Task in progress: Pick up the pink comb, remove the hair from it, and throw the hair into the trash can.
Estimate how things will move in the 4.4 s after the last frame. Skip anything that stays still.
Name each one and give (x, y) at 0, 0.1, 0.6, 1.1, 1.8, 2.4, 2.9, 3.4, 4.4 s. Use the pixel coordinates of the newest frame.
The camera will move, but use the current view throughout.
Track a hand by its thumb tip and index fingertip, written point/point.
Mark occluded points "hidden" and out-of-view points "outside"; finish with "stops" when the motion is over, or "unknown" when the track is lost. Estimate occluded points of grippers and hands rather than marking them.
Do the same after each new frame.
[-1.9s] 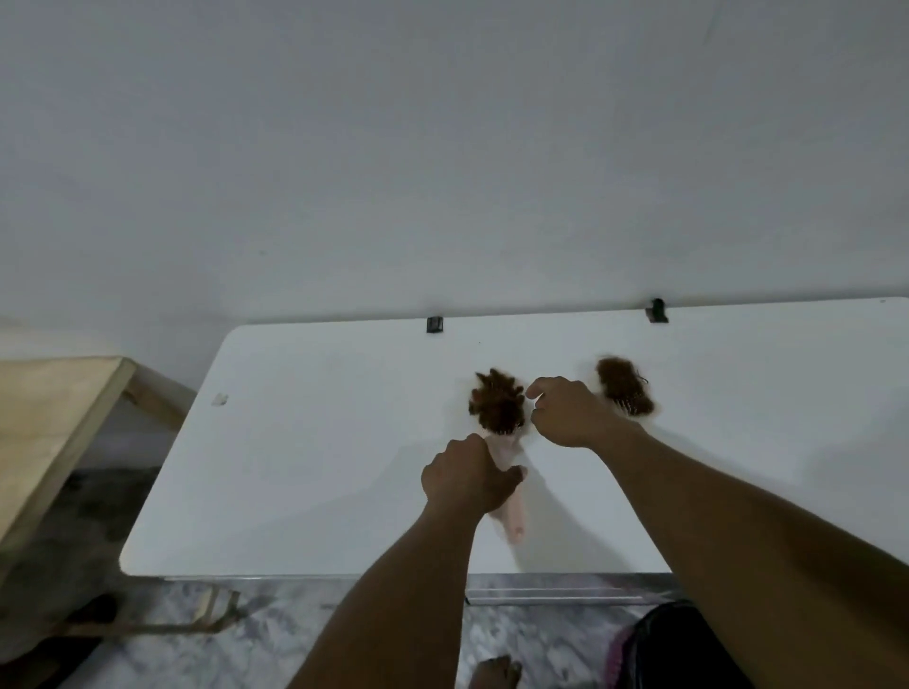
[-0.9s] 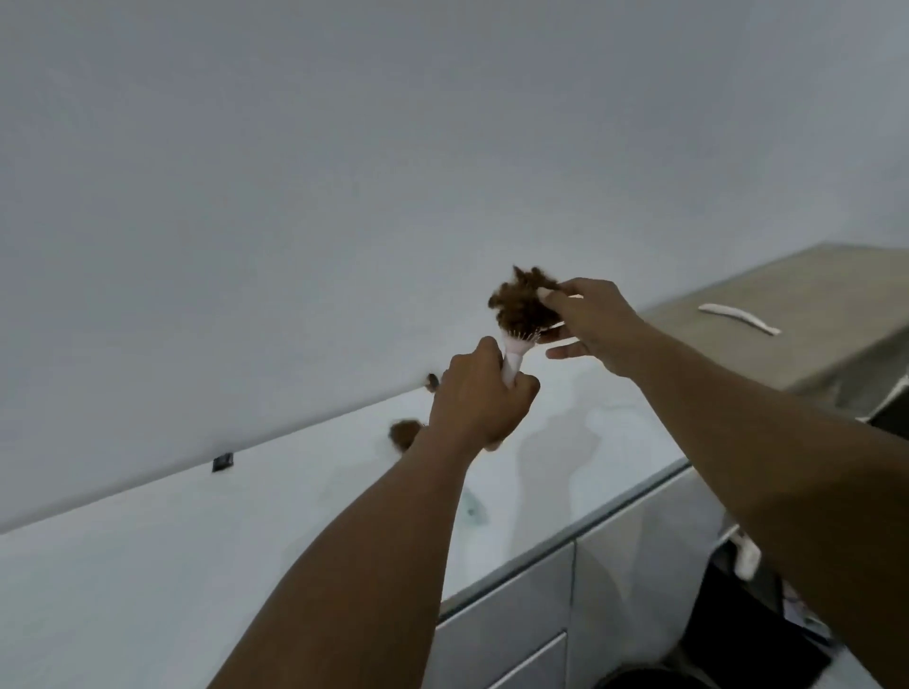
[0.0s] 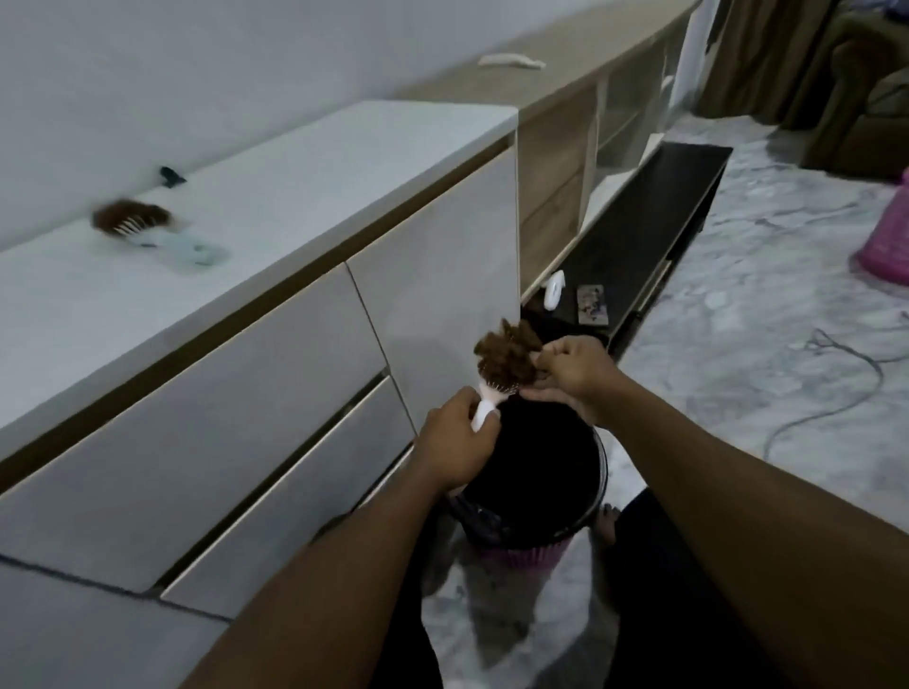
pink hairbrush: (487, 406) (482, 418) (491, 449) (494, 442) (491, 436) (490, 430) (495, 432) (484, 431) (478, 432)
curly brown hair clump: (507, 355) (506, 370) (510, 417) (516, 407) (511, 403) (516, 416) (519, 411) (518, 414) (528, 423)
left hand: (495, 409)/(479, 424) (492, 420)/(480, 433) (503, 458)/(490, 463) (498, 454)/(492, 444) (497, 449)/(490, 442) (500, 440)/(490, 439) (503, 442)/(494, 441) (494, 440)/(484, 442) (487, 440)/(476, 442)
right hand: (533, 358)/(539, 366) (529, 377)/(533, 385) (514, 421)/(522, 421) (501, 404)/(520, 389) (500, 404)/(514, 380) (525, 412)/(530, 408) (507, 410)/(512, 410) (521, 414)/(517, 404) (527, 435)/(528, 426)

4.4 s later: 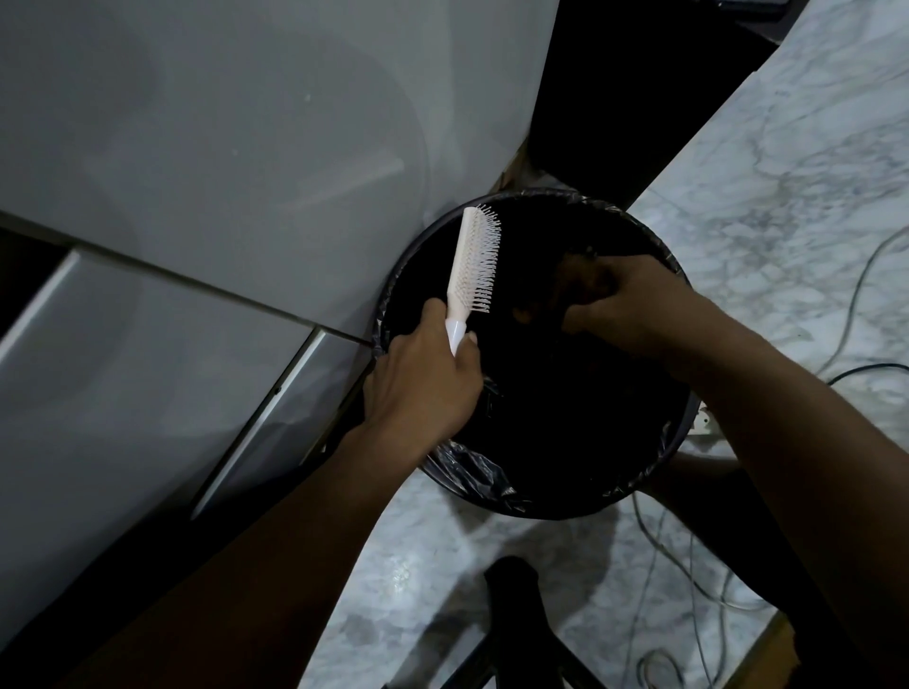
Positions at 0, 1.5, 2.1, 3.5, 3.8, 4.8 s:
pink hairbrush: (457, 322) (476, 316) (503, 337) (489, 347) (502, 365) (496, 353)
curly brown hair clump: (565, 288) (572, 344) hidden hidden hidden hidden
left hand: (474, 329)/(450, 333) (496, 326)/(471, 329) (522, 347)/(501, 358) (504, 354)/(494, 370) (517, 369)/(502, 383) (513, 359)/(498, 369)
right hand: (562, 318)/(561, 287) (544, 279)/(543, 278) (545, 247)/(545, 262) (481, 301)/(503, 288) (505, 305)/(516, 322) (503, 301)/(527, 278)

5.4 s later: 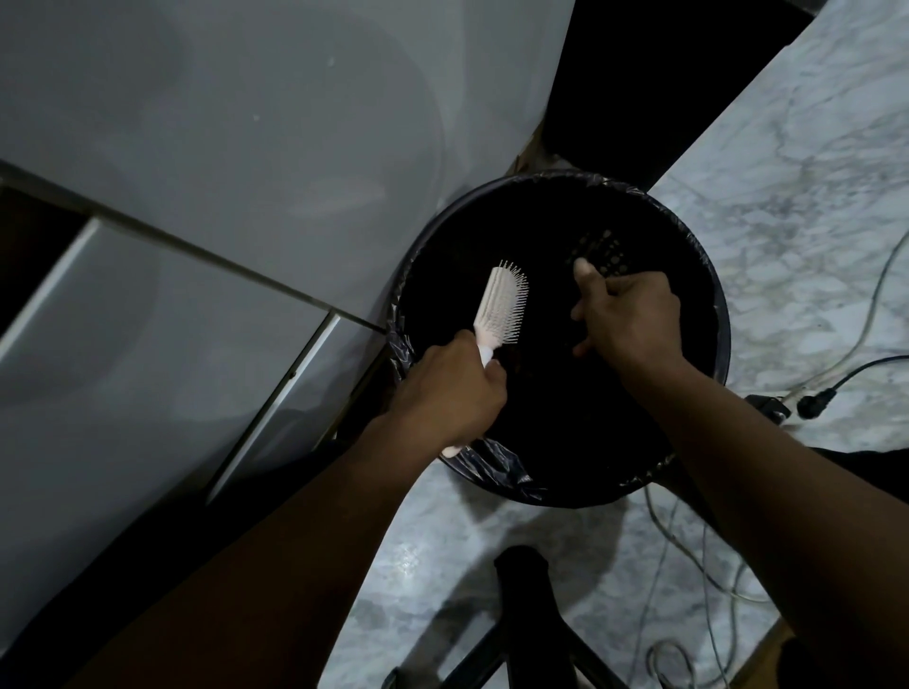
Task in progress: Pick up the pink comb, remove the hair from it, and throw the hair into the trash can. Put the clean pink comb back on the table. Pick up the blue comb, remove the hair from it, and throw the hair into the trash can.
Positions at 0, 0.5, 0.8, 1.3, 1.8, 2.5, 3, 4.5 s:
pink hairbrush: (486, 348) (474, 335) (503, 265) hidden hidden hidden hidden hidden
left hand: (497, 356)/(479, 360) (494, 348)/(472, 366) (553, 294)/(508, 346) unknown
right hand: (582, 264)/(577, 311) (576, 302)/(603, 265) (676, 208)/(687, 197) unknown

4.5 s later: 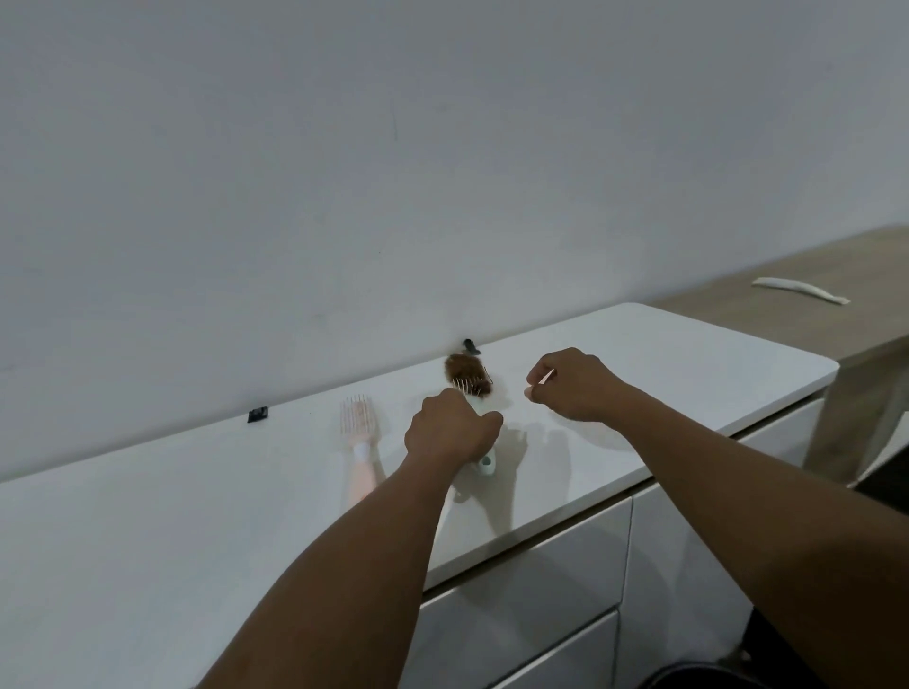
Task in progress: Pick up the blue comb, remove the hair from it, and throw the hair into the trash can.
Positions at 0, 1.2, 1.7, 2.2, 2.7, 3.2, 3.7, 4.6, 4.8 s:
light blue hairbrush: (477, 408) outside outside outside outside outside outside outside outside
matted brown hair clump: (467, 372) (747, 605) outside outside outside outside outside outside outside
left hand: (487, 415)/(464, 418) outside outside outside outside outside stops
right hand: (525, 390)/(530, 385) (780, 631)/(781, 633) outside outside outside outside outside outside outside

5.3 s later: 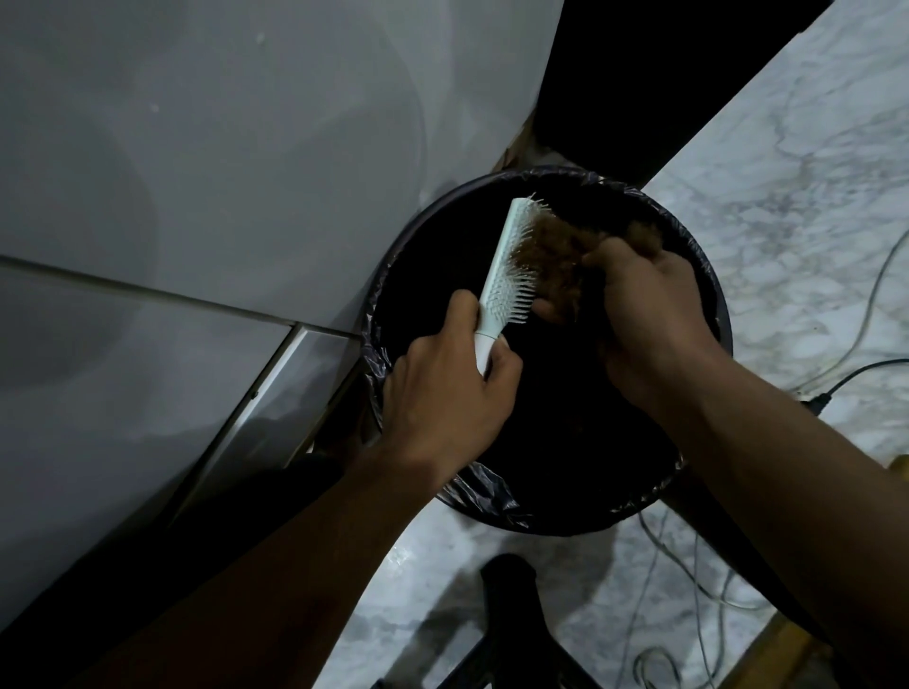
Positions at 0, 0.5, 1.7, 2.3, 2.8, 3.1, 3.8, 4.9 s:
light blue hairbrush: (486, 335) (494, 339) (476, 329) (499, 336) (492, 332) (481, 325) (493, 334) (503, 341)
matted brown hair clump: (565, 256) (566, 255) (589, 260) hidden hidden hidden hidden hidden
left hand: (508, 335)/(484, 335) (512, 339)/(490, 333) (495, 331)/(468, 334) (519, 339)/(498, 328) (515, 336)/(491, 327) (505, 328)/(478, 325) (515, 336)/(489, 338) (526, 344)/(500, 337)
right hand: (584, 257)/(563, 246) (569, 245)/(561, 239) (569, 277)/(556, 269) (587, 242)/(540, 240) (554, 246)/(539, 290) (526, 273)/(528, 278) (517, 275)/(553, 258) (555, 242)/(564, 270)

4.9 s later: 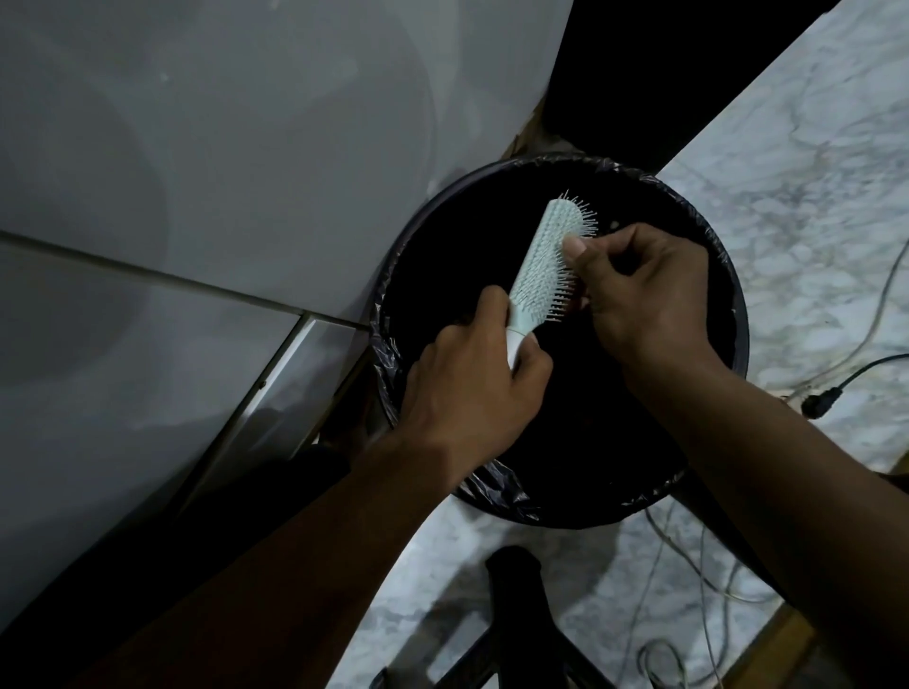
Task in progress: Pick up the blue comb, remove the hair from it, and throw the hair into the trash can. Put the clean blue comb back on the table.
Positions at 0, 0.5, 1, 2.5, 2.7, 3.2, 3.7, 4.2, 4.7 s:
light blue hairbrush: (517, 332) (496, 325) (520, 332) (500, 331) (496, 334) (489, 331) (582, 214) hidden hidden
left hand: (541, 335)/(514, 328) (513, 324)/(487, 326) (538, 337)/(515, 344) (518, 327)/(499, 341) (514, 332)/(494, 344) (502, 327)/(477, 344) (636, 208)/(562, 252) unknown
right hand: (570, 231)/(579, 260) (571, 254)/(592, 261) (536, 255)/(557, 242) (583, 247)/(580, 291) (589, 262)/(585, 284) (571, 270)/(553, 273) (770, 134)/(707, 104) unknown

